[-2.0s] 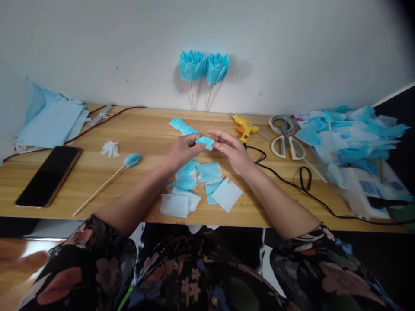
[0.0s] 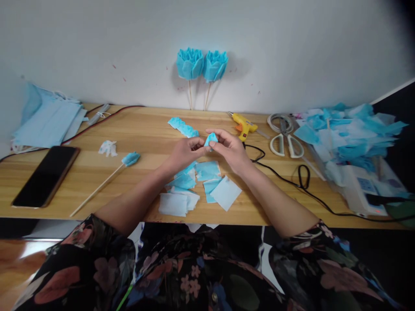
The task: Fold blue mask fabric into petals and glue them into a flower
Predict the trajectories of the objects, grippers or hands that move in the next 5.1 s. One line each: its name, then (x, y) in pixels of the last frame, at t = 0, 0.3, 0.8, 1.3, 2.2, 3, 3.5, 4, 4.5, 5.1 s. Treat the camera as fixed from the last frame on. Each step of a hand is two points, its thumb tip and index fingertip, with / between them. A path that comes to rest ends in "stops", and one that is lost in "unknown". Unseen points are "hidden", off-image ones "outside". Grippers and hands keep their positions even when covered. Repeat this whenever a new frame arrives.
left hand: (213, 147)/(206, 152) (209, 147)/(204, 151) (211, 146)/(202, 151) (209, 149)/(202, 152) (210, 144)/(202, 147) (208, 143)/(198, 146) (211, 147)/(201, 149) (209, 140)/(197, 145) (207, 137)/(195, 145) (210, 137)/(200, 149)
right hand: (209, 142)/(205, 132) (214, 135)/(207, 130) (207, 145)/(203, 133) (206, 146)/(204, 130) (209, 143)/(215, 146) (206, 145)/(216, 150) (209, 145)/(219, 150) (206, 150)/(217, 153) (206, 151)/(203, 144) (210, 141)/(206, 135)

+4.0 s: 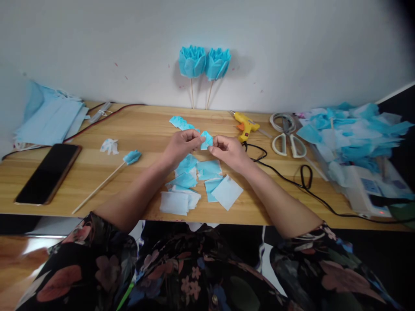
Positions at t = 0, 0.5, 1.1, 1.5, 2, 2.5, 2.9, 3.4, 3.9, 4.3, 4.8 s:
folded blue fabric petal: (206, 140) (205, 140) (210, 142) (211, 140) (196, 119) (179, 110) (181, 115) (184, 114) (185, 115) (188, 116) (188, 117)
yellow hot glue gun: (246, 124) (246, 124) (246, 124) (246, 124) (246, 124) (241, 121) (245, 111) (239, 101) (228, 117) (216, 127) (211, 133)
left hand: (211, 138)/(198, 144) (208, 136)/(196, 143) (212, 136)/(202, 148) (210, 146)/(204, 149) (196, 128)/(190, 134) (181, 117)/(177, 126) (182, 122)/(182, 127) (183, 123)/(184, 128) (186, 120)/(185, 126) (187, 124)/(186, 128) (186, 126)/(186, 129)
right hand: (208, 149)/(219, 152) (208, 150)/(205, 143) (212, 139)/(208, 134) (216, 133)/(210, 129) (251, 116)/(251, 116) (242, 129)/(250, 119) (249, 124)/(257, 117) (246, 126)/(251, 122) (238, 129)/(237, 131) (224, 138)/(223, 139) (220, 142)/(218, 146)

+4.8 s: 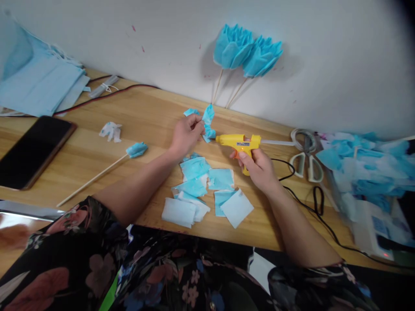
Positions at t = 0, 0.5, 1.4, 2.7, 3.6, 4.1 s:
folded blue fabric petal: (208, 114) (209, 114) (209, 115) (209, 115) (216, 117) (220, 119)
yellow hot glue gun: (241, 144) (237, 144) (240, 143) (239, 144) (267, 142) (274, 146)
left hand: (202, 124)/(203, 128) (202, 123)/(203, 128) (202, 124)/(203, 128) (202, 124)/(203, 128) (206, 124)/(209, 128) (206, 124)/(212, 123)
right hand: (239, 151)/(233, 153) (236, 152)/(232, 155) (238, 151)/(237, 157) (234, 151)/(237, 151) (266, 130)/(258, 130) (228, 114)/(225, 116)

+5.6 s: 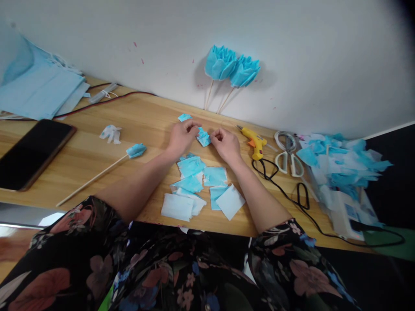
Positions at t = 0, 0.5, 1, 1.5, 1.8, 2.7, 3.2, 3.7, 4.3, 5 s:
left hand: (195, 128)/(201, 126) (195, 128)/(201, 127) (195, 128)/(201, 127) (194, 124)/(199, 124) (197, 130)/(202, 132) (192, 127)/(198, 126) (191, 125)/(197, 124) (187, 115)/(187, 121) (177, 109)/(180, 114) (174, 109)/(180, 113)
right hand: (212, 137)/(211, 139) (213, 135)/(210, 136) (216, 141)/(205, 142) (213, 143)/(202, 141) (213, 143)/(202, 140) (215, 139)/(203, 139) (229, 127)/(223, 120) (261, 144)/(264, 148) (258, 144)/(262, 146) (200, 119)/(196, 117)

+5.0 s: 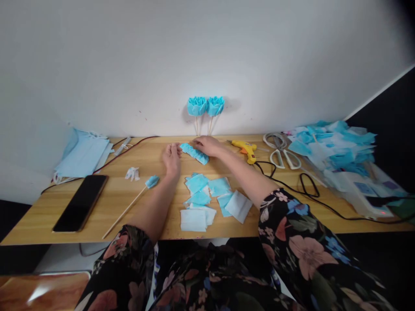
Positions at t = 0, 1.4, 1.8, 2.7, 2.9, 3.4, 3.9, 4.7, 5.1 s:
strip of joined blue petals: (193, 153) (201, 155) (202, 157) (204, 161) (202, 159) (202, 157) (201, 154) (202, 153) (200, 150)
left hand: (174, 144)/(179, 145) (197, 145)/(194, 151) (198, 146)/(195, 152) (201, 147)/(196, 153) (196, 144)/(193, 151) (200, 146)/(195, 151) (194, 142)/(194, 152) (199, 147)/(195, 152) (193, 143)/(193, 150)
right hand: (196, 145)/(192, 144) (201, 140)/(202, 147) (199, 145)/(204, 150) (201, 141)/(203, 149) (202, 142)/(205, 150) stops

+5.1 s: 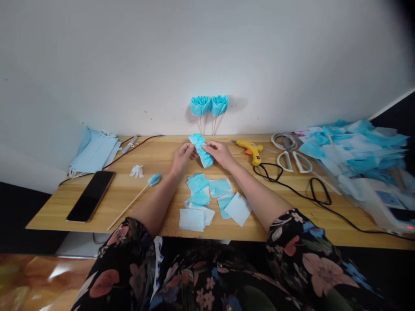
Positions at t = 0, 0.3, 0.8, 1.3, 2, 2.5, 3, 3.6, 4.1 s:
strip of joined blue petals: (202, 150) (204, 152) (202, 149) (195, 145) stops
left hand: (195, 143)/(195, 150) (202, 148)/(197, 152) (198, 144)/(196, 150) (198, 146)/(193, 145) (200, 149)/(196, 142) (199, 146)/(197, 139) (202, 152)/(196, 140) stops
right hand: (202, 146)/(207, 152) (203, 145)/(209, 152) (202, 146)/(206, 151) (205, 144)/(202, 150) (207, 142)/(203, 150) (203, 148)/(203, 150) (203, 148)/(203, 152) (200, 151)/(197, 143) (202, 148)/(198, 140)

